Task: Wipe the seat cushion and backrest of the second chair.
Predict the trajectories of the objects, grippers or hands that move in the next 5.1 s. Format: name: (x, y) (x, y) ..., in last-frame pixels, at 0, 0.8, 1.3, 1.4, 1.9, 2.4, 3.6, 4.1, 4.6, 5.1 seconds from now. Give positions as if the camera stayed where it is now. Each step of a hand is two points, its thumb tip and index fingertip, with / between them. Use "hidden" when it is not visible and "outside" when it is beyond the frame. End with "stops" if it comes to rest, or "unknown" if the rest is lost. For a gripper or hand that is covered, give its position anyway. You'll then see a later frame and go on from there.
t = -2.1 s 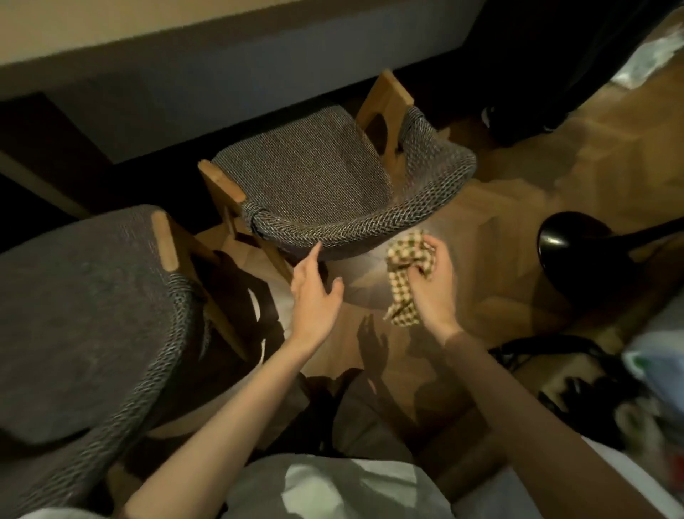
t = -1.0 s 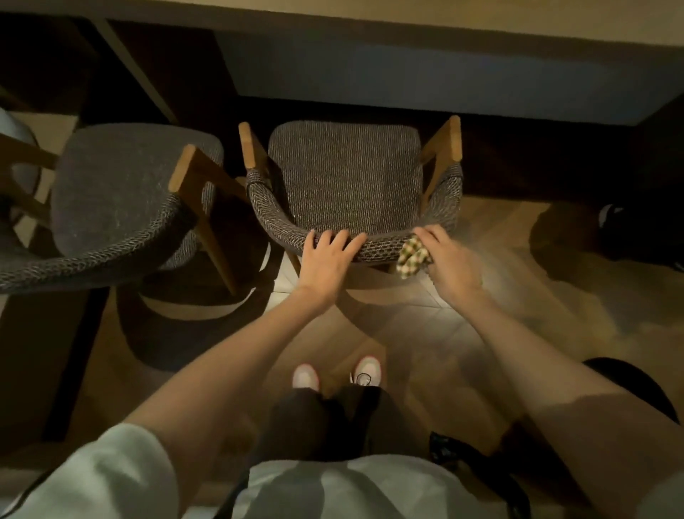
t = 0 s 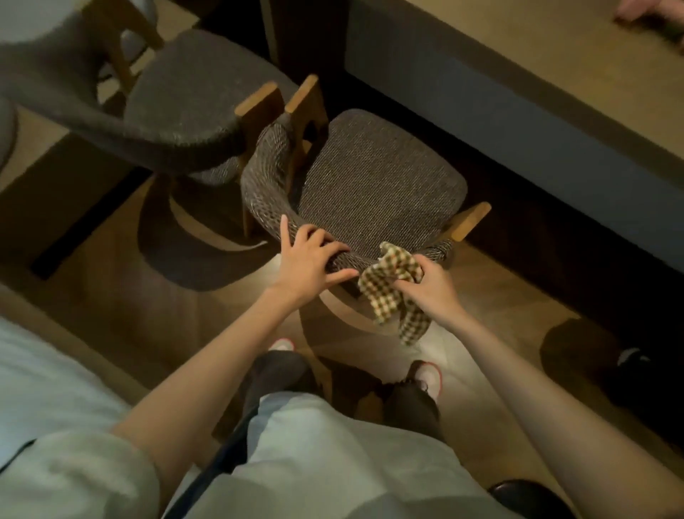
yellow checkered cloth: (392, 287) (404, 338) (394, 319) (397, 307) (416, 292) (400, 275) (387, 273) (389, 283) (392, 277) (370, 293)
left hand: (356, 269)/(343, 254) (384, 338)/(385, 332) (378, 305)/(378, 302) (386, 298)/(384, 292) (422, 275)/(419, 268) (418, 263)/(400, 253) (395, 282)/(394, 273) (395, 286)/(396, 275) (393, 281)/(392, 275) (373, 297)/(370, 291)
right hand: (389, 283)/(395, 273) (416, 330)/(402, 314) (409, 281)/(406, 256) (409, 280)/(407, 255) (417, 278)/(412, 257) (438, 259)/(438, 242) (427, 281)/(431, 266) (426, 274)/(432, 260) (415, 271)/(424, 255) (402, 281)/(414, 266)

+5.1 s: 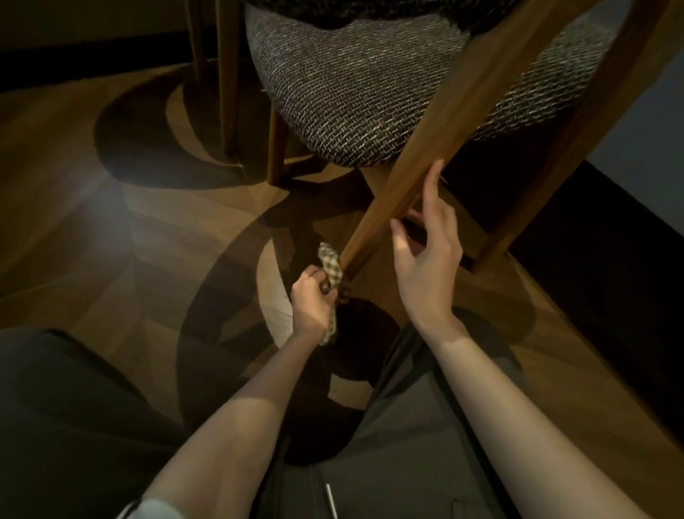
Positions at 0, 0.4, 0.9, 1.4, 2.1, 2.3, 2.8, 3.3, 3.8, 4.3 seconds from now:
yellow checkered cloth: (331, 278) (356, 260) (369, 246) (537, 152) outside outside (654, 39) (540, 177) (547, 168) (594, 74)
left hand: (333, 286)/(333, 275) (357, 254)/(353, 246) (383, 243)/(364, 217) (445, 127)/(434, 83) (459, 105)/(454, 35) (467, 113)/(460, 36) (472, 110)/(460, 40) (466, 110)/(457, 43) (462, 108)/(447, 47) (462, 111)/(452, 48)
right hand: (397, 222)/(443, 169) (388, 227)/(440, 170) (409, 245)/(435, 180) (569, 149)/(599, 102) outside outside (681, 35)/outside (566, 172)/(560, 164) (582, 160)/(576, 153) (562, 103)/(569, 66)

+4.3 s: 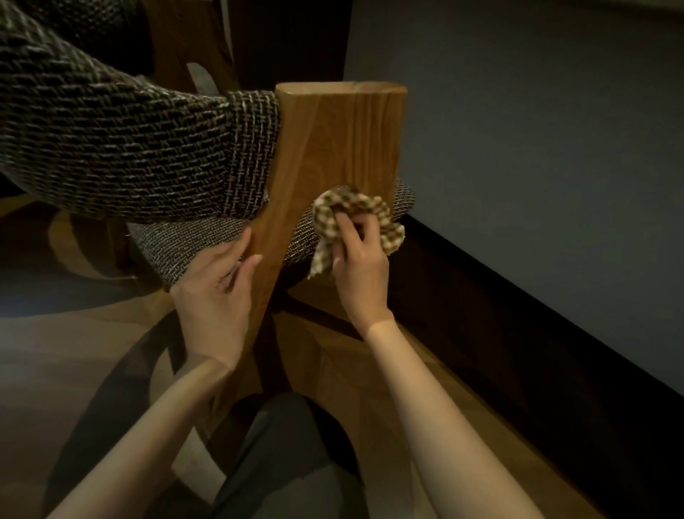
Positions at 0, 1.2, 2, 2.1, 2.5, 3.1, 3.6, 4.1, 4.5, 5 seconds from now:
yellow checkered cloth: (353, 217) (399, 228) (407, 204) (409, 193) (408, 200) (317, 259) (312, 282) (409, 140) outside (354, 115)
left hand: (258, 258)/(239, 225) (260, 256)/(237, 224) (260, 258)/(239, 226) (260, 258)/(239, 226) (258, 259)/(237, 227) (257, 256)/(238, 223) (262, 258)/(249, 227) (207, 2)/(255, 0) outside (247, 100)/(261, 107)
right hand: (340, 235)/(339, 213) (393, 244)/(403, 220) (388, 237)/(385, 221) (390, 221)/(384, 210) (397, 236)/(383, 233) (311, 291)/(294, 271) (335, 260)/(326, 243) (436, 95)/(430, 106) outside (377, 101)/(365, 132)

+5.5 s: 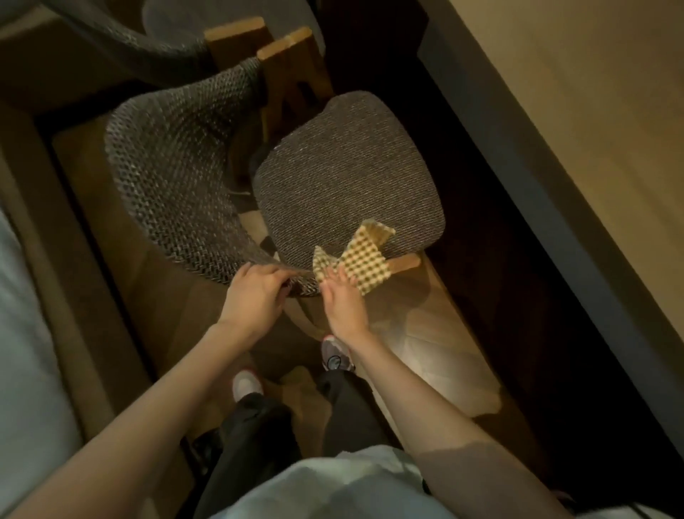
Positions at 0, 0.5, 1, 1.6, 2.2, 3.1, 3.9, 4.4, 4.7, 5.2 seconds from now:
yellow checkered cloth: (358, 260) (218, 242) (227, 273) (295, 281) (162, 177) outside outside outside outside outside
gray woven chair with wooden arms: (310, 187) (310, 187) (330, 188) (351, 185) (345, 188) (246, 74) stops
gray woven chair with wooden arms: (203, 27) (203, 27) (203, 27) (203, 27) (203, 27) (223, 31) (255, 40) (287, 58) stops
left hand: (284, 286)/(296, 265) (147, 239)/(153, 189) (130, 190)/(147, 160) (200, 206)/(210, 173) outside outside outside outside outside outside
right hand: (323, 282)/(318, 280) (231, 246)/(224, 227) (180, 257)/(186, 212) (249, 267)/(258, 224) (79, 100)/(95, 84) outside outside outside outside outside

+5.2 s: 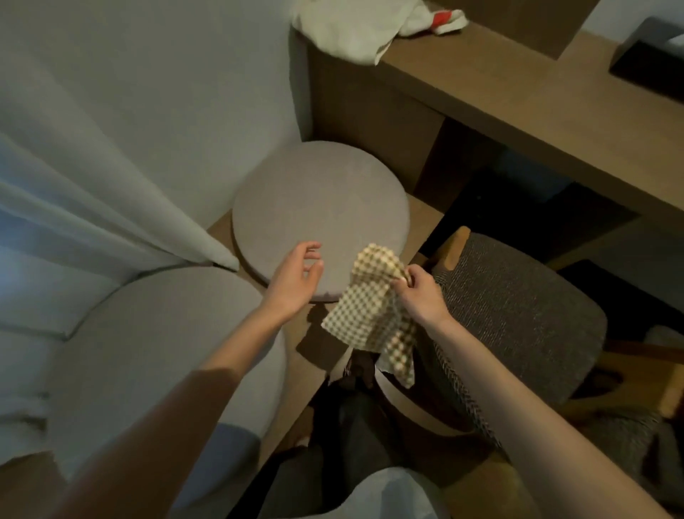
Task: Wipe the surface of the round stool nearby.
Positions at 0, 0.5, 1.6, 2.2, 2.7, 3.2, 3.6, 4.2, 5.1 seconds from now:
yellow checkered cloth: (374, 305) (418, 180) (387, 193) (365, 181) (361, 176) (288, 171) (288, 159) (328, 180) (358, 217)
left hand: (323, 257)/(320, 241) (372, 205)/(370, 200) (306, 210)/(308, 201) (299, 207)/(289, 184) (297, 203)/(279, 191) (279, 210)/(266, 203) (262, 228)/(247, 215) (286, 243)/(276, 224) (304, 250)/(299, 231)
right hand: (393, 275)/(394, 282) (429, 189)/(425, 184) (368, 195)/(384, 188) (353, 185)/(354, 172) (356, 190)/(361, 182) (282, 171)/(281, 170) (284, 157)/(285, 160) (332, 173)/(339, 179) (361, 232)/(362, 214)

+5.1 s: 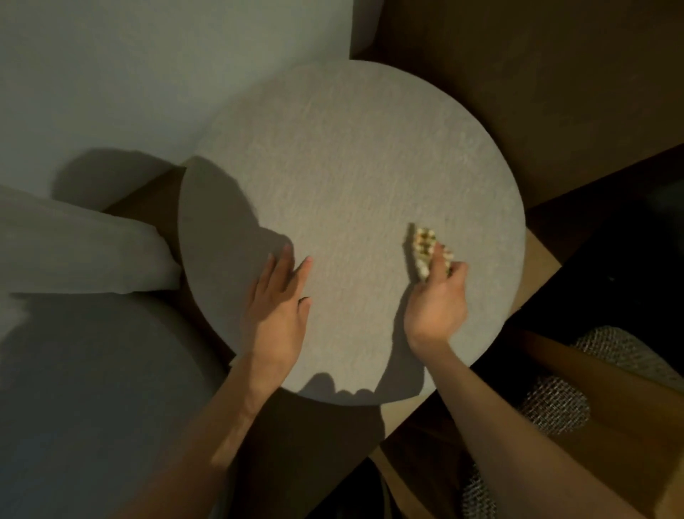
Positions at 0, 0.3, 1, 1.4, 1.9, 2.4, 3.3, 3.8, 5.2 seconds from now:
yellow checkered cloth: (430, 254) (283, 302) (352, 133) (239, 157) (249, 311) (338, 392) (374, 370) (447, 303) (457, 384)
left hand: (308, 302)/(308, 259) (244, 338)/(234, 294) (225, 221)/(201, 179) (211, 255)/(188, 219) (209, 359)/(198, 319) (272, 397)/(235, 335) (271, 325)/(270, 277) (328, 303)/(330, 278) (358, 354)/(387, 328)
right hand: (427, 285)/(439, 249) (295, 331)/(285, 289) (359, 143)/(366, 129) (233, 159)/(225, 148) (236, 328)/(215, 316) (334, 419)/(320, 375) (369, 393)/(380, 354) (447, 325)/(475, 297) (432, 403)/(443, 373)

